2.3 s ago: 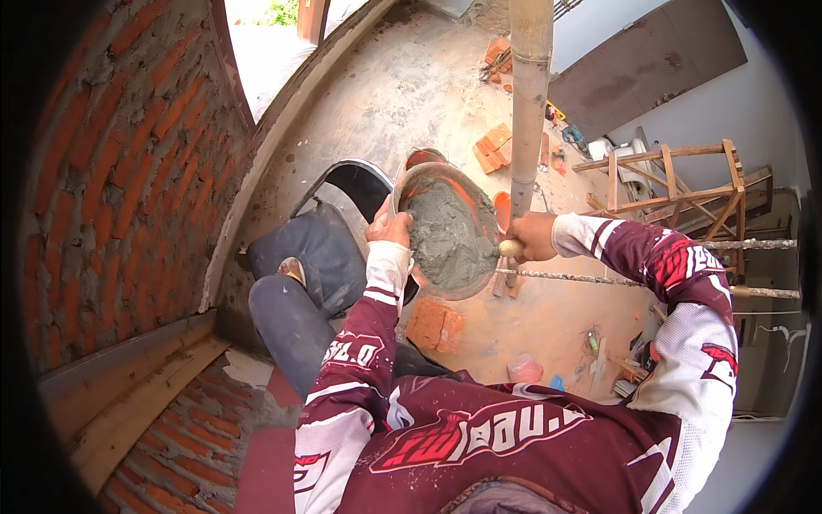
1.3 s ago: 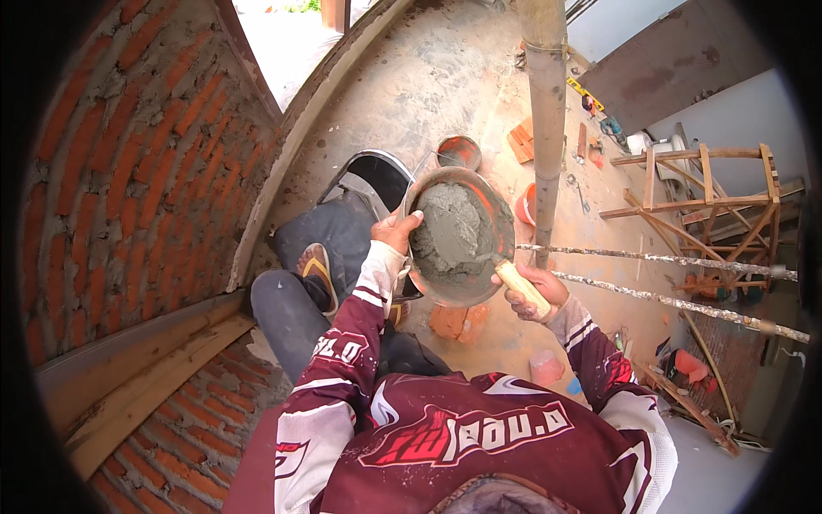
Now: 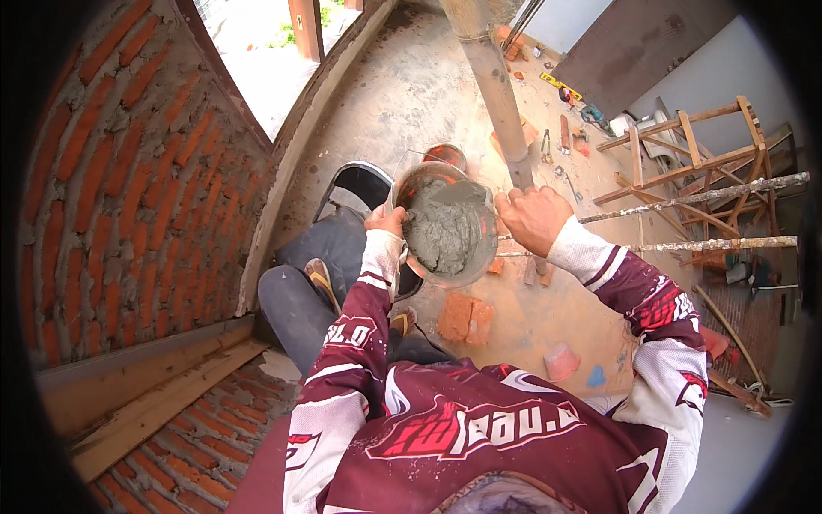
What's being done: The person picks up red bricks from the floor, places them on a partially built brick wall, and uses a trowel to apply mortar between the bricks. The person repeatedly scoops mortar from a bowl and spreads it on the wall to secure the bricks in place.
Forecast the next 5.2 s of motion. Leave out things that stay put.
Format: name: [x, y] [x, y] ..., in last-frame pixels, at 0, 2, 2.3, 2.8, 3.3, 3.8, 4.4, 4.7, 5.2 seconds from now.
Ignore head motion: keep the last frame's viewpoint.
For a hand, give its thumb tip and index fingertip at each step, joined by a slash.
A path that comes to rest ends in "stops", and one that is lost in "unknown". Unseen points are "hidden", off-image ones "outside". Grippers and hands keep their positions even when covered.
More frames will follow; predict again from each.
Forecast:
round mortar bucket: [443, 225] [437, 237] [444, 232] [413, 227] [276, 178] [143, 162] [52, 224] [53, 267] [66, 292]
wooden-handled trowel: [488, 199] [519, 237] [509, 223] [485, 189] [365, 112] [229, 39] [81, 121] [83, 213] [43, 221]
left hand: [400, 212]/[400, 209] [393, 228]/[387, 233] [407, 221]/[393, 239] [369, 223]/[357, 236] [228, 182]/[227, 200] [111, 214]/[108, 207] [44, 296]/[41, 294] [52, 336]/[50, 339] [73, 361]/[72, 362]
right hand: [514, 211]/[513, 203] [518, 263]/[520, 251] [504, 242]/[501, 236] [488, 207]/[483, 204] [370, 130]/[366, 135] [225, 51]/[231, 60] [105, 83]/[105, 81] [83, 190]/[98, 182] [49, 180]/[46, 188]

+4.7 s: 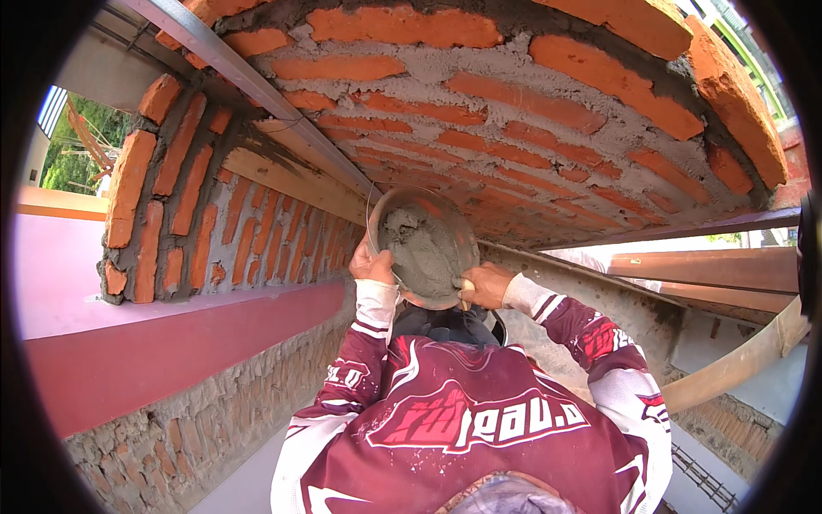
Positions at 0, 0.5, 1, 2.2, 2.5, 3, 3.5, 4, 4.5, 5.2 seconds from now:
round mortar bucket: [424, 247] [412, 247] [400, 246] [360, 272] [353, 279] [356, 272] [367, 264] [362, 263] [357, 271] [366, 259]
wooden-handled trowel: [453, 280] [446, 266] [429, 278] outside outside outside hidden [368, 69] [352, 67] [393, 245]
left hand: [385, 253]/[380, 230] [374, 257]/[369, 234] [367, 251]/[359, 223] [337, 283]/[324, 266] [330, 292]/[315, 276] [333, 283]/[320, 270] [343, 277]/[333, 262] [337, 275]/[329, 261] [330, 284]/[321, 269] [334, 269]/[326, 245]
right hand: [462, 294]/[470, 284] [466, 280]/[464, 264] [432, 291]/[447, 289] outside outside outside unknown

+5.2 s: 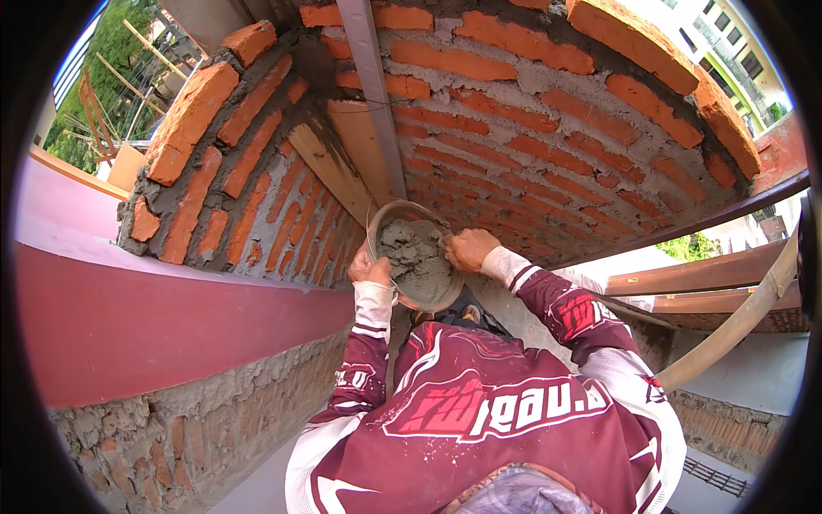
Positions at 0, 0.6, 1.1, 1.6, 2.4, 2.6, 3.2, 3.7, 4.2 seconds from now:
round mortar bucket: [415, 254] [426, 250] [428, 244] [430, 255] [403, 268] [400, 271] [419, 246] [437, 239] [436, 247]
wooden-handled trowel: [443, 242] [450, 279] [463, 253] [473, 258] outside outside [454, 221] [463, 269] [474, 251]
left hand: [383, 262]/[373, 239] [393, 251]/[386, 228] [397, 250]/[388, 223] [393, 260]/[389, 241] [375, 280]/[364, 260] [372, 277]/[361, 255] [384, 249]/[376, 222] [405, 238]/[398, 211] [402, 247]/[396, 223]
right hand: [451, 256]/[456, 249] [461, 291]/[458, 286] [477, 268]/[479, 262] [487, 268]/[502, 277] outside outside [468, 243]/[473, 236] [472, 277]/[479, 275] [487, 269]/[489, 259]

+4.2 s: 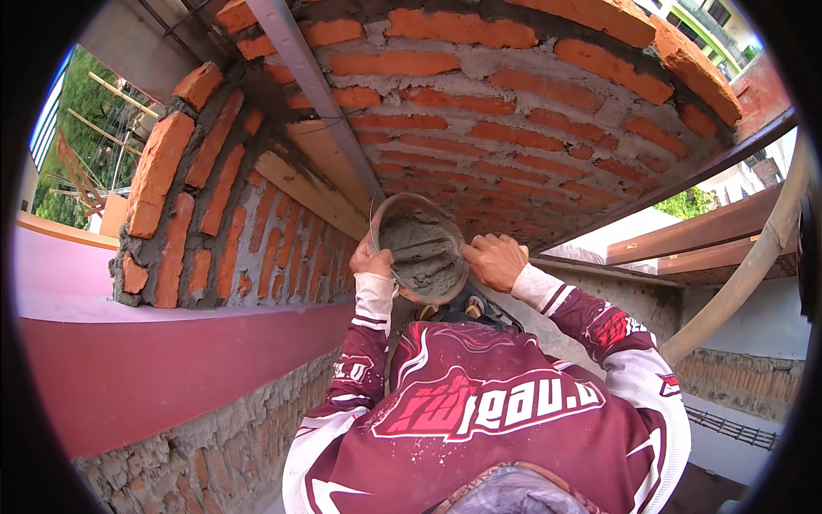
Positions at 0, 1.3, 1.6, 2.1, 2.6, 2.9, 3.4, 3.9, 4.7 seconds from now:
round mortar bucket: [419, 248] [408, 255] [390, 273] [367, 286] [367, 293] [365, 298] [365, 289] [372, 293] [402, 253]
wooden-handled trowel: [456, 247] outside outside hidden outside outside [449, 84] outside [437, 246]
left hand: [385, 254]/[376, 231] [375, 267]/[361, 243] [360, 286]/[344, 267] [341, 297]/[323, 285] [344, 308]/[327, 299] [345, 313]/[329, 307] [346, 303]/[327, 296] [348, 302]/[333, 292] [371, 260]/[366, 263]
right hand: [471, 263]/[472, 252] outside/[571, 11] outside unknown

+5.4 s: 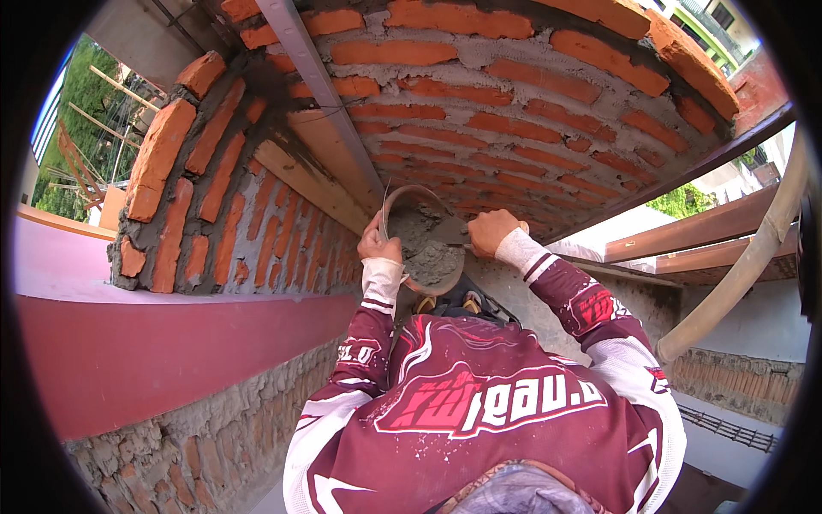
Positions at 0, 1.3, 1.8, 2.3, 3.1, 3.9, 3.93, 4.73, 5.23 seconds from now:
round mortar bucket: [423, 240] [383, 276] [373, 287] [375, 283] [386, 259] [433, 239] [431, 241] [442, 236] [451, 236]
wooden-handled trowel: [464, 231] outside outside outside [465, 154] [448, 267] [448, 269] [467, 260] [630, 88]
left hand: [391, 240]/[381, 215] [361, 285]/[350, 272] [353, 301]/[338, 288] [352, 297]/[338, 285] [358, 266]/[348, 245] [401, 233]/[398, 208] [399, 234]/[395, 209] [406, 233]/[401, 213] [413, 238]/[409, 215]
right hand: [478, 249]/[485, 243] outside outside outside [495, 186]/[496, 165] [453, 281]/[457, 275] [455, 281]/[459, 275] [477, 274]/[479, 269] [649, 105]/[641, 115]

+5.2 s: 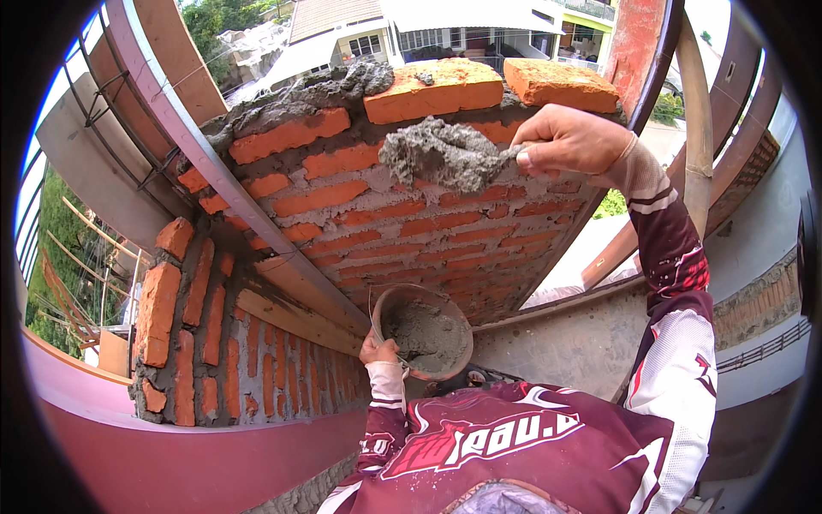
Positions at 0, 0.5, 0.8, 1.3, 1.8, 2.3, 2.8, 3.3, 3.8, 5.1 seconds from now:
round mortar bucket: [423, 332] [395, 361] [388, 367] [393, 365] [396, 366] [389, 366] [398, 341] [414, 322] [419, 324] [423, 325]
wooden-handled trowel: [501, 154] [485, 23] [456, 29] [534, 28] [367, 19] [504, 125] [436, 308] [446, 312] [441, 338] [438, 352]
left hand: [390, 344]/[381, 325] [367, 372]/[353, 354] [360, 378]/[349, 364] [365, 377]/[353, 362] [369, 378]/[358, 364] [360, 375]/[349, 362] [367, 348]/[358, 329] [382, 323]/[373, 302] [387, 327]/[379, 306] [390, 323]/[386, 303]
right hand: [519, 161]/[521, 170] [505, 43]/[498, 33] [486, 43]/[485, 34] [549, 37]/[545, 25] [378, 43]/[387, 39] [505, 146]/[524, 149] [454, 320]/[459, 310] [459, 325]/[464, 319] [458, 346]/[458, 339] [450, 359]/[454, 357]

